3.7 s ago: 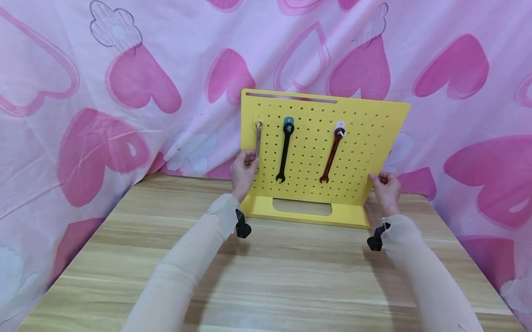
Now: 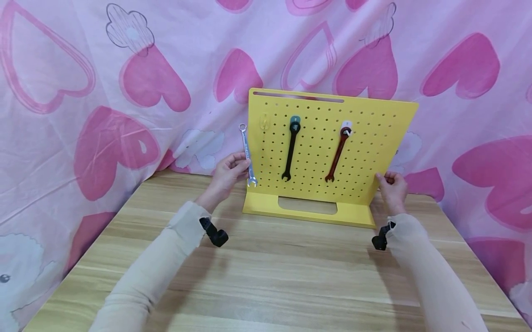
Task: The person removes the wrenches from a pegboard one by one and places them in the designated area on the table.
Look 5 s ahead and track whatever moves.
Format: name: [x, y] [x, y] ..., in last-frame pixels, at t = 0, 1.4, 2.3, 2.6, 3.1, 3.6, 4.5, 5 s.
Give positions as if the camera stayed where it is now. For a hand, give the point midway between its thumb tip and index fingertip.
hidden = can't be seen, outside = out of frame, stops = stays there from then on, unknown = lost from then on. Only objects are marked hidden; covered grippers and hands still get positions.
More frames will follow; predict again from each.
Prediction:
small silver wrench: [247, 154] [224, 198] [221, 203] stops
left hand: [249, 160] [223, 199] [220, 204] [220, 205] stops

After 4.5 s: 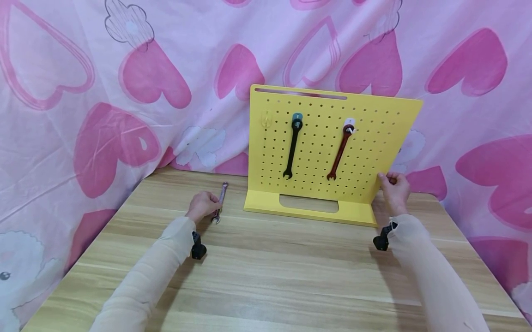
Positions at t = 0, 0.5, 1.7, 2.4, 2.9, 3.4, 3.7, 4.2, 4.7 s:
left hand: [219, 207] [219, 206] [272, 173] [286, 168] [290, 164] stops

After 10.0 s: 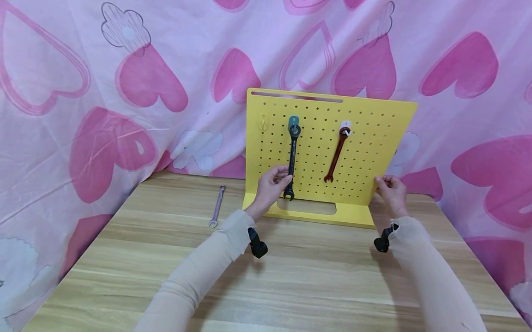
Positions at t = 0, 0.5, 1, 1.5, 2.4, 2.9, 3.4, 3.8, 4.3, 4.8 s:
black wrench: [292, 162] [292, 164] [293, 164] [295, 163] [286, 162] [276, 172] [259, 179] [240, 185] [219, 192] [207, 199]
left hand: [293, 173] [293, 174] [295, 173] [297, 171] [288, 173] [278, 182] [260, 189] [240, 194] [217, 198] [204, 205]

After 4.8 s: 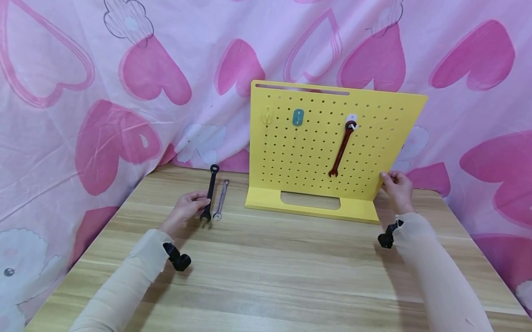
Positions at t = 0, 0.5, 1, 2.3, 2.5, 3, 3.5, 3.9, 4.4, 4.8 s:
black wrench: [210, 193] [206, 199] [204, 201] [203, 202] [203, 202] [203, 203] [202, 202] [203, 202] [203, 203] hidden
left hand: [208, 199] [204, 203] [202, 207] [201, 208] [200, 208] [199, 209] [199, 209] [198, 209] [199, 199] [232, 183]

